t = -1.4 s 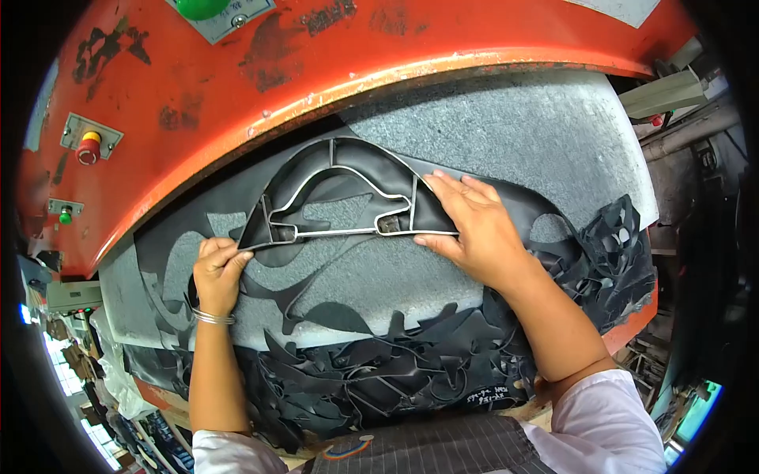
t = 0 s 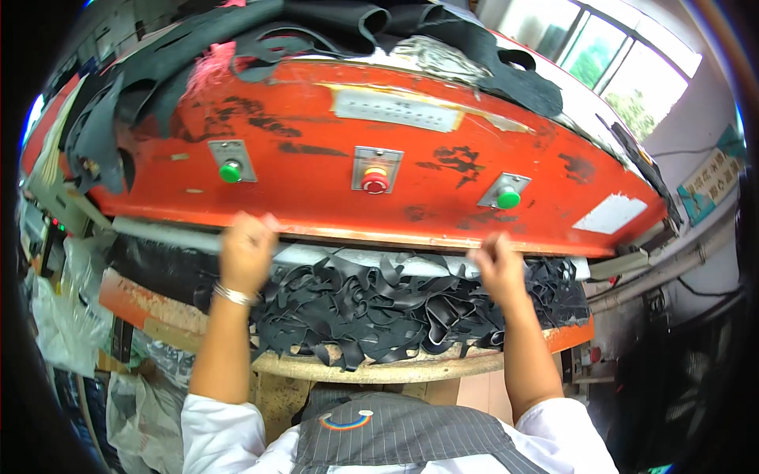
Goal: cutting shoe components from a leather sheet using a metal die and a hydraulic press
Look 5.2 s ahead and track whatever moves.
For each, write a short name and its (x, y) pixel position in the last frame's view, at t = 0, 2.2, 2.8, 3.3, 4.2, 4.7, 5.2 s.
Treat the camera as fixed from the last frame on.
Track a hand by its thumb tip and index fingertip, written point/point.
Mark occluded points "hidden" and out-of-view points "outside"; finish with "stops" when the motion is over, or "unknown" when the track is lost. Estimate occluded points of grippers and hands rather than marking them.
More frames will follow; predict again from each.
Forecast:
large arch-shaped metal cutting die: hidden hidden outside outside outside (301, 410) (338, 404)
left hand: (275, 222)/(262, 242) (412, 430)/(413, 423) outside outside outside outside outside/(322, 468)

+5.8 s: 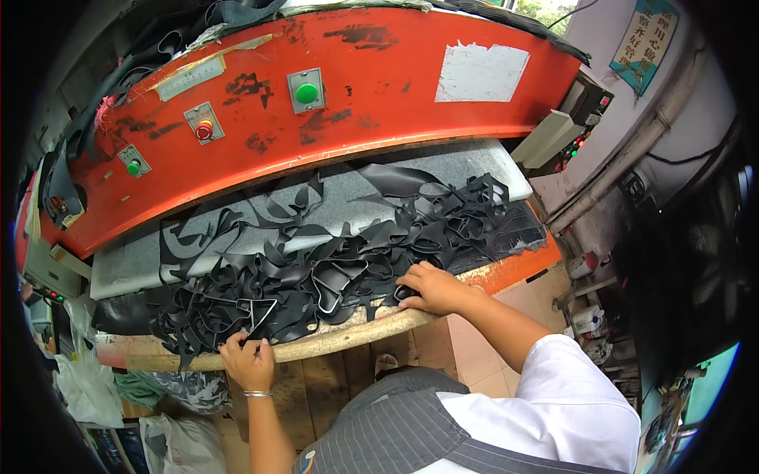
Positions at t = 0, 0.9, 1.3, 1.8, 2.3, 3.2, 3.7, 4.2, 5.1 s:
small oblong metal cutting die: (407, 292) (405, 305) (388, 173) (389, 182) (389, 183) (379, 172) (372, 165) (404, 155) (403, 176)
left hand: (263, 344)/(257, 346) (256, 355)/(254, 352) (261, 352)/(260, 349) (260, 355)/(259, 351) (248, 350)/(244, 344) (307, 362)/(303, 349) (307, 344)/(302, 341) (308, 336)/(299, 339) (295, 331)/(293, 330)
right hand: (402, 308)/(397, 283) (416, 310)/(405, 291) (388, 179)/(392, 161) (392, 201)/(393, 178) (393, 202)/(394, 181) (363, 353)/(369, 320) (360, 242)/(376, 227) (400, 166)/(403, 148) (413, 203)/(428, 165)

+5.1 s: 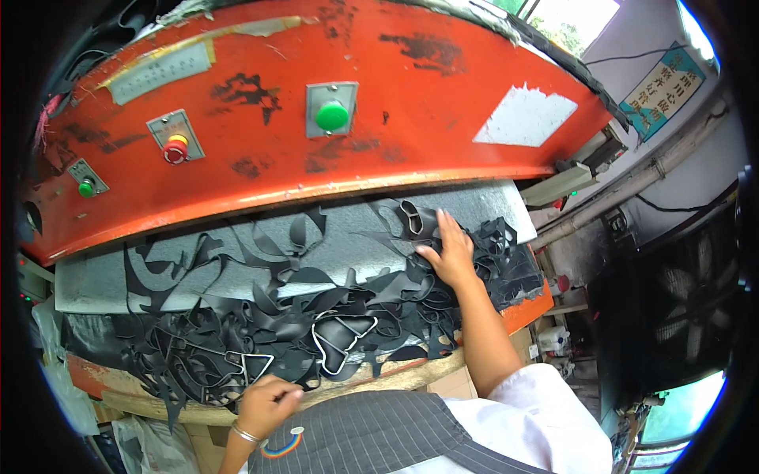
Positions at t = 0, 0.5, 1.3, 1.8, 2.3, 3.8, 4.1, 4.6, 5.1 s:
small oblong metal cutting die: (412, 218) hidden hidden (429, 209) (428, 220) hidden hidden hidden (463, 255)
left hand: (299, 396)/(296, 393) (64, 232)/(76, 243) (303, 398)/(298, 397) (303, 392)/(292, 399) (304, 391)/(292, 400) (71, 231)/(81, 240) (215, 366)/(209, 380) (319, 415)/(314, 410) (321, 437)/(319, 431)
right hand: (418, 251)/(442, 211) (346, 170)/(372, 152) (371, 399)/(373, 373) (426, 201)/(428, 190) (437, 226)/(422, 211) (353, 177)/(370, 154) (399, 335)/(404, 308) (410, 395)/(412, 379) (465, 272)/(458, 234)

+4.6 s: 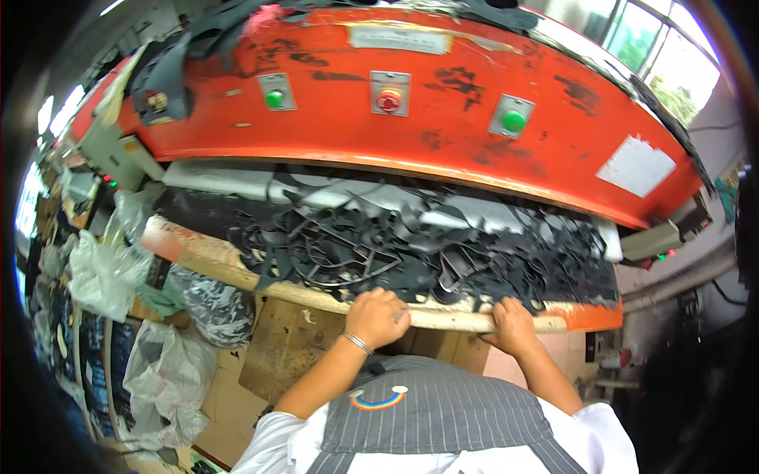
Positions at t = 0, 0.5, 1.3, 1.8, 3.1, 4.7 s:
small oblong metal cutting die: hidden (541, 231) (552, 257) (561, 305) (372, 259) (488, 231)
black leather sheet: (397, 196) (397, 196) (373, 155) (354, 172) hidden (376, 179)
left hand: (407, 315)/(402, 311) (397, 337)/(397, 332) (252, 195)/(244, 200) (228, 211)/(220, 216) (364, 408)/(346, 391) outside
right hand: (484, 336)/(494, 316) (552, 250)/(552, 216) (541, 246)/(550, 230) (539, 294)/(548, 279) (361, 398)/(350, 399) (449, 312)/(443, 295)

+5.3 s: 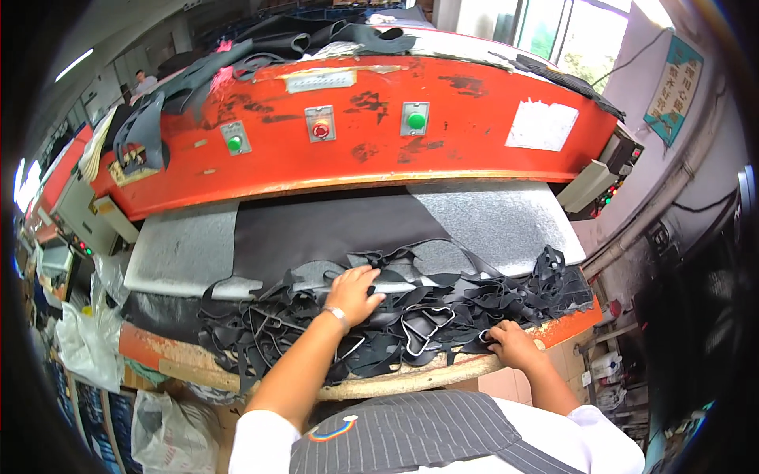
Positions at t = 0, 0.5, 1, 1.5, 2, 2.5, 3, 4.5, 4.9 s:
large arch-shaped metal cutting die: (291, 335) (291, 335) (291, 335) (291, 335) (299, 339) (280, 311) (278, 243) (276, 245) (269, 245)
small oblong metal cutting die: (489, 338) (482, 355) (482, 355) (482, 355) (482, 355) (482, 355) hidden hidden hidden
black leather sheet: (332, 231) (332, 231) (331, 226) (320, 226) (268, 229) stops
left hand: (379, 298)/(374, 276) (393, 352)/(388, 337) (246, 259)/(244, 256) (242, 231)/(235, 233) (251, 292)/(250, 268) (211, 286)/(212, 279) (239, 257)/(222, 233) (215, 230)/(216, 222) (207, 248)/(201, 260)
right hand: (490, 349)/(488, 338) (484, 308)/(481, 295) (372, 279)/(380, 264) (407, 291)/(416, 286) (284, 377)/(287, 347) (284, 328)/(295, 311) (267, 273)/(270, 249) (406, 177)/(423, 175) (434, 206)/(477, 196)

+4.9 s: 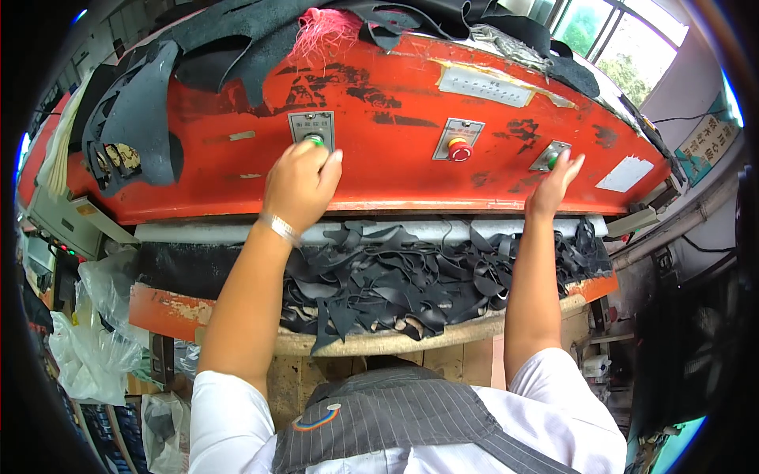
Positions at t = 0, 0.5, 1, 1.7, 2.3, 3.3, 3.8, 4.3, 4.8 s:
large arch-shaped metal cutting die: (357, 182) (355, 178) (353, 173) (379, 141) (390, 167) (392, 168) (395, 168) hidden hidden
left hand: (338, 159)/(318, 176) (355, 340)/(345, 335) (351, 296)/(341, 291) (327, 215)/(325, 200) (333, 185)/(331, 180) (334, 180)/(332, 174) (333, 166)/(329, 156) (342, 187)/(320, 202) (353, 337)/(346, 334)
right hand: (562, 150)/(577, 152) (415, 351)/(414, 328) (395, 242)/(390, 237) (417, 107)/(419, 103) (418, 162)/(421, 163) (437, 194)/(439, 169) (469, 151)/(483, 134) (520, 154)/(553, 139) (388, 351)/(390, 330)

